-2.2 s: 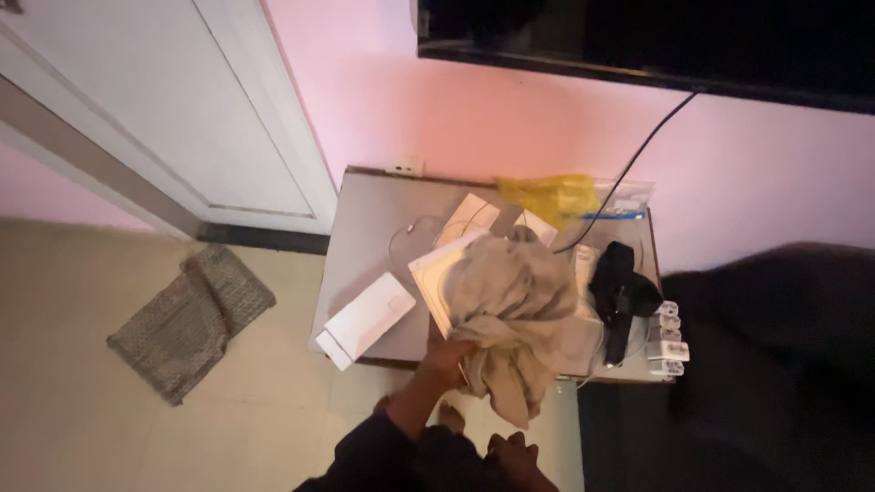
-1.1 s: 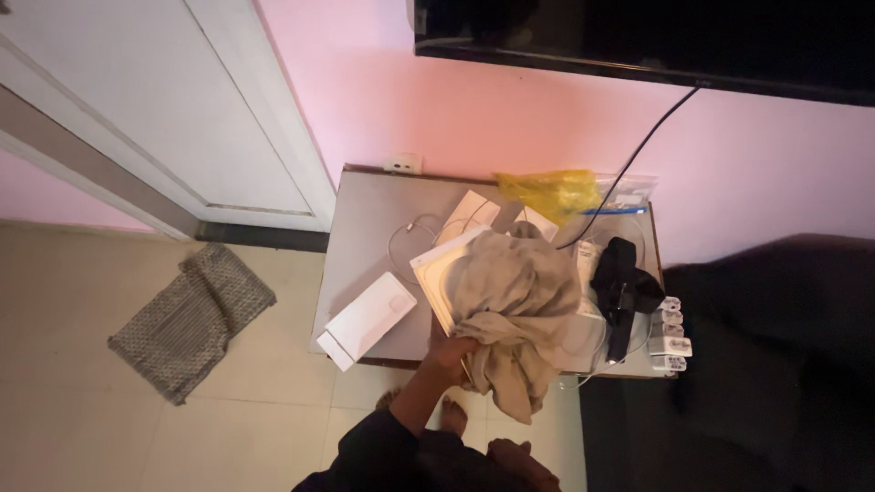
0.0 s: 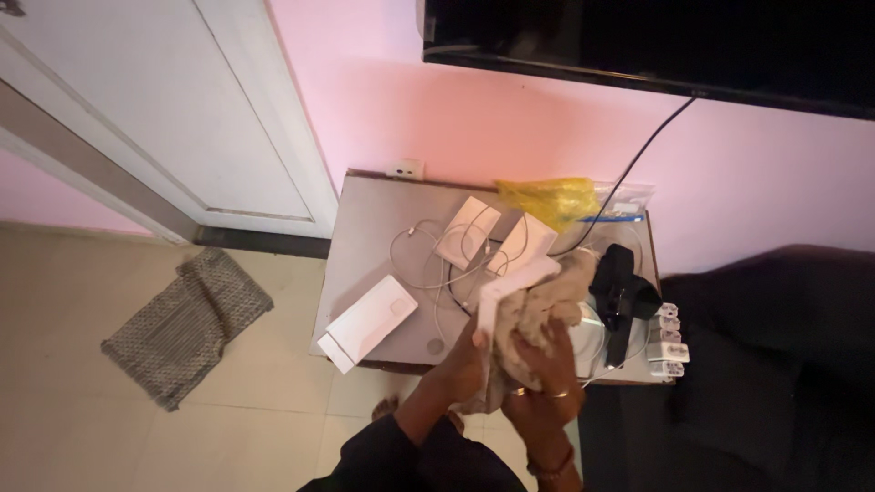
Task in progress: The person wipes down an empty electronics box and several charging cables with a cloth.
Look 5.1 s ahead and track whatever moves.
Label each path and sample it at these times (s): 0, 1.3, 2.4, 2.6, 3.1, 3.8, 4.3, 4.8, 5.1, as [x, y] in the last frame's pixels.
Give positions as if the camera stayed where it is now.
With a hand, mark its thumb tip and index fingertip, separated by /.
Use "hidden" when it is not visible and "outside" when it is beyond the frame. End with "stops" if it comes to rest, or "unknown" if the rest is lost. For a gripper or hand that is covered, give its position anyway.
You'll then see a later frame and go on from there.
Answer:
beige cleaning cloth: [536, 321] [566, 344] [540, 322] [529, 334] [511, 353] [475, 362] [504, 349] [514, 349] [505, 359]
white phone box tray: [503, 294] [546, 338] [492, 299] [482, 299] [464, 277] [420, 267] [445, 283] [469, 302] [466, 295]
left hand: [486, 331]/[506, 289] [537, 386]/[545, 313] [465, 293]/[490, 305] [459, 284]/[487, 298] [422, 275]/[452, 263] [402, 300]/[412, 265] [476, 302]/[458, 263] [499, 339]/[489, 312] [470, 299]/[465, 280]
right hand: [497, 349]/[512, 332] [595, 316]/[603, 305] [555, 273]/[554, 238] [539, 289]/[535, 269] [531, 335]/[519, 336] [481, 368]/[477, 361] [503, 359]/[528, 342] [514, 359]/[527, 345] [507, 377]/[533, 350]

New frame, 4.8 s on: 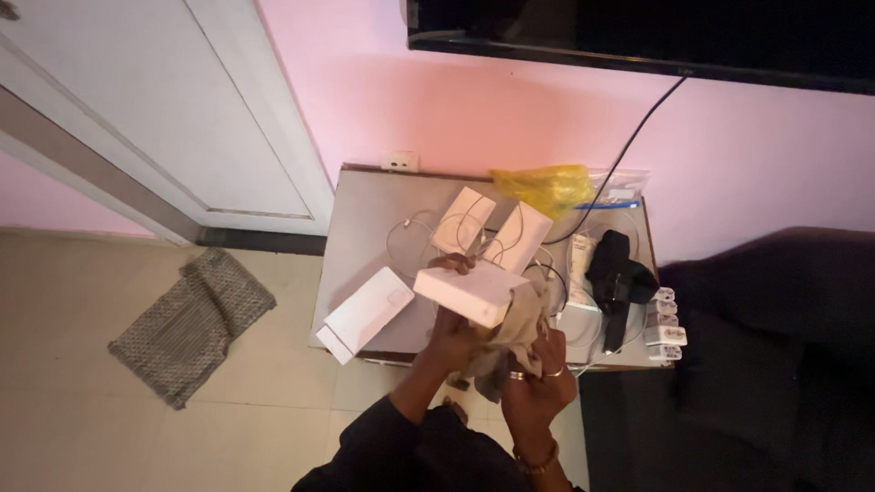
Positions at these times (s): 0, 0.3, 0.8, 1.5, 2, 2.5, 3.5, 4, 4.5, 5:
beige cleaning cloth: [513, 335] [503, 342] [506, 379] [491, 354] [471, 361] [505, 350] [467, 400] [501, 358] [458, 363] [467, 341]
white phone box tray: [469, 292] [466, 285] [470, 314] [479, 288] [456, 286] [485, 305] [452, 291] [477, 291] [470, 272] [468, 272]
left hand: [499, 328]/[489, 302] [470, 289]/[464, 271] [508, 351]/[465, 277] [474, 353]/[489, 267] [417, 298]/[501, 264] [487, 351]/[511, 281] [435, 323]/[468, 248] [456, 404]/[471, 361] [448, 384]/[458, 355] [444, 387]/[443, 361]
right hand: [512, 345]/[525, 330] [505, 360]/[529, 332] [549, 345]/[542, 330] [499, 336]/[515, 290] [485, 377]/[480, 343] [495, 342]/[530, 301] [485, 383]/[485, 331] [546, 342]/[578, 327] [443, 400]/[467, 329] [471, 340]/[496, 293]

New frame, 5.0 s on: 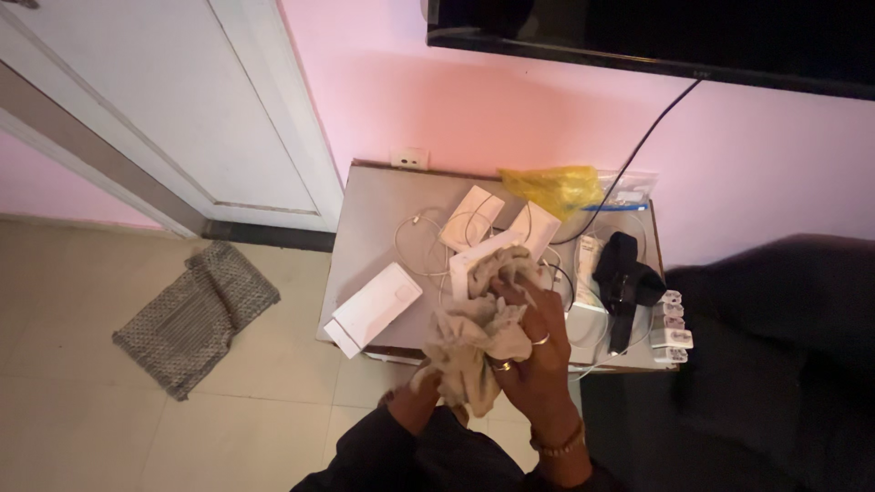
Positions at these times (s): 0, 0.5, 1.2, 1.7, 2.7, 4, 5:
beige cleaning cloth: [476, 335] [467, 369] [536, 335] [503, 370] [484, 368] [482, 409] [497, 346]
white phone box tray: [472, 267] [466, 270] [508, 294] [503, 290] [457, 270] [445, 277] [460, 265]
left hand: [448, 382]/[446, 356] [443, 301]/[479, 269] [501, 348]/[516, 274] [499, 346]/[510, 260] [443, 283]/[469, 262] [456, 280]/[438, 259] [454, 304]/[461, 285]
right hand: [479, 333]/[506, 287] [477, 377]/[489, 335] [511, 341]/[571, 292] [493, 361]/[521, 310] [464, 394]/[490, 347] [467, 399]/[508, 385] [476, 366]/[506, 325]

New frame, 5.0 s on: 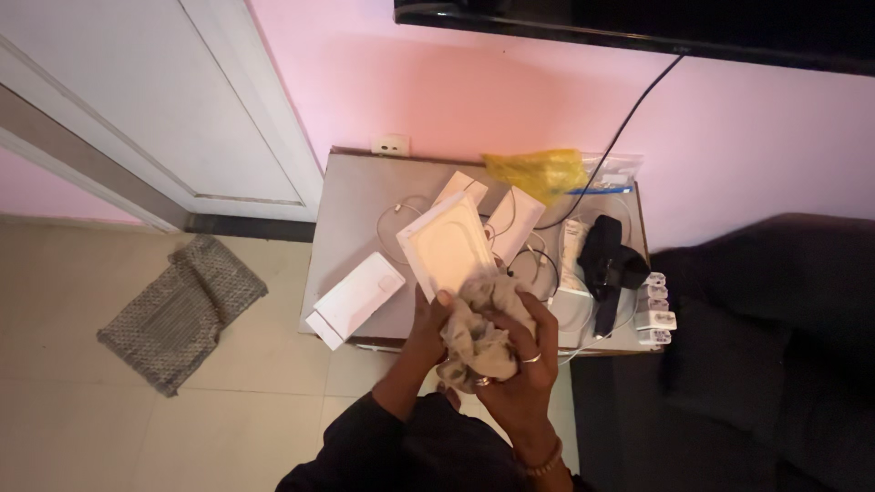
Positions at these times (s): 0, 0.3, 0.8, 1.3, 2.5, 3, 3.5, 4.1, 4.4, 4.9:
beige cleaning cloth: [483, 332] [488, 323] [460, 330] [476, 307] [463, 339] [479, 361] [490, 345] [470, 334] [459, 328] [457, 326]
white phone box tray: [448, 253] [474, 263] [445, 257] [457, 252] [448, 254] [433, 264] [403, 263] [355, 258] [371, 274] [379, 282]
left hand: [442, 292]/[450, 273] [460, 323]/[467, 287] [429, 305]/[453, 266] [458, 291]/[469, 272] [435, 282]/[459, 266] [423, 274]/[443, 251] [379, 262]/[411, 240] [372, 264]/[342, 238] [388, 297]/[355, 252] [393, 314]/[364, 263]
right hand: [462, 352]/[491, 311] [456, 344]/[484, 306] [446, 349]/[472, 290] [451, 318]/[490, 261] [452, 358]/[457, 307] [473, 377]/[475, 323] [487, 355]/[499, 301] [468, 336]/[477, 292] [458, 339]/[466, 292] [456, 334]/[462, 288]

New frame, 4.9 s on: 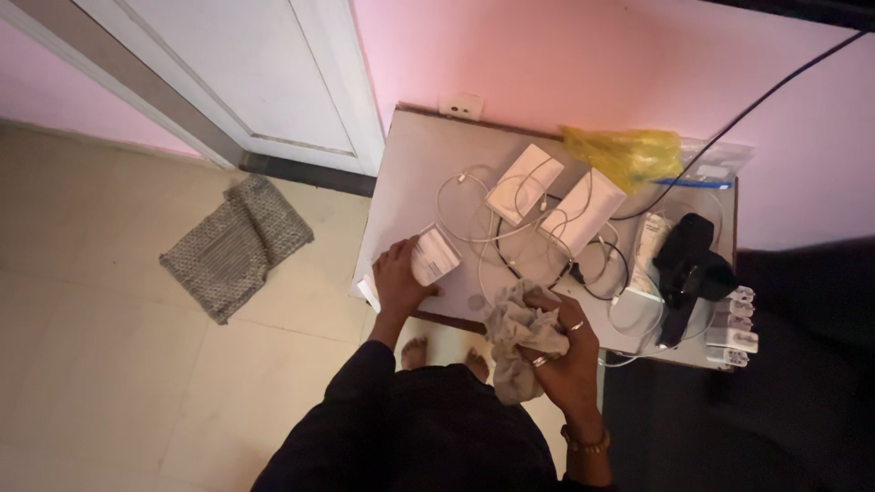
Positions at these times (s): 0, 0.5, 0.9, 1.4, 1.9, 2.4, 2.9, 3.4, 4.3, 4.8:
beige cleaning cloth: [522, 336] [514, 332] [514, 330] [515, 332] [512, 339] [484, 339] [504, 356] [559, 380] [615, 375] [725, 384]
white phone box tray: [429, 260] [428, 252] [434, 258] [428, 260] [400, 223] hidden hidden hidden hidden hidden
white phone box lid with blue phone picture: [407, 271] [407, 271] [407, 266] [408, 267] [400, 238] [443, 240] [488, 257] [501, 260] [637, 268] [741, 259]
left hand: [440, 295]/[415, 238] [438, 279]/[412, 228] [448, 288]/[418, 236] [440, 290]/[403, 236] [430, 236]/[383, 221] [430, 227]/[447, 227] [461, 235]/[493, 238] [458, 232]/[496, 236] [572, 248]/[587, 260] [681, 250]/[675, 253]
right hand: [518, 343]/[533, 295] [509, 344]/[520, 296] [504, 339]/[519, 296] [509, 342]/[522, 301] [516, 344]/[523, 306] [500, 328]/[495, 302] [520, 341]/[520, 306] [586, 368]/[574, 362] [650, 365]/[638, 358] [764, 376]/[748, 367]

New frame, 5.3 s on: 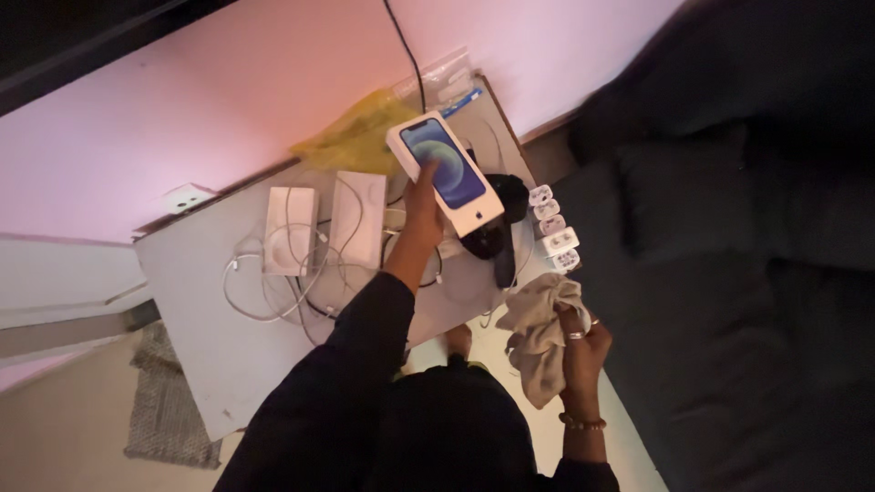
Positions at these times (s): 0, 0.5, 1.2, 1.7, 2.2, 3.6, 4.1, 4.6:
beige cleaning cloth: [541, 332] [526, 358] [526, 341] [534, 327] [515, 313] [477, 338] [444, 350] [444, 356]
white phone box lid with blue phone picture: [444, 172] [463, 99] [464, 124] [476, 130] [485, 129] stops
small white power bank: [291, 231] [291, 231] [291, 231] [291, 231] [291, 231] [270, 229] [232, 248] [218, 258]
large white power bank: [358, 220] [358, 220] [358, 220] [358, 220] [358, 220] [322, 221] [284, 251] [267, 264]
white charging cable: [264, 284] [264, 284] [264, 284] [264, 284] [264, 284] [236, 286] [203, 303] [189, 313]
black charging cable: [320, 299] [320, 299] [320, 299] [320, 299] [320, 299] [338, 293] [296, 327] [282, 343]
left hand: [436, 164]/[435, 159] [466, 107]/[460, 98] [468, 132]/[465, 126] [474, 134]/[445, 130] [424, 146]/[418, 136] [341, 270]/[345, 253] [300, 296]/[306, 282] [290, 311]/[291, 296]
right hand: [565, 308]/[556, 301] [550, 332]/[539, 326] [546, 315]/[535, 313] [557, 304]/[545, 300] [537, 288]/[527, 284] [505, 317]/[495, 307] [468, 324]/[461, 318] [464, 332]/[457, 328]

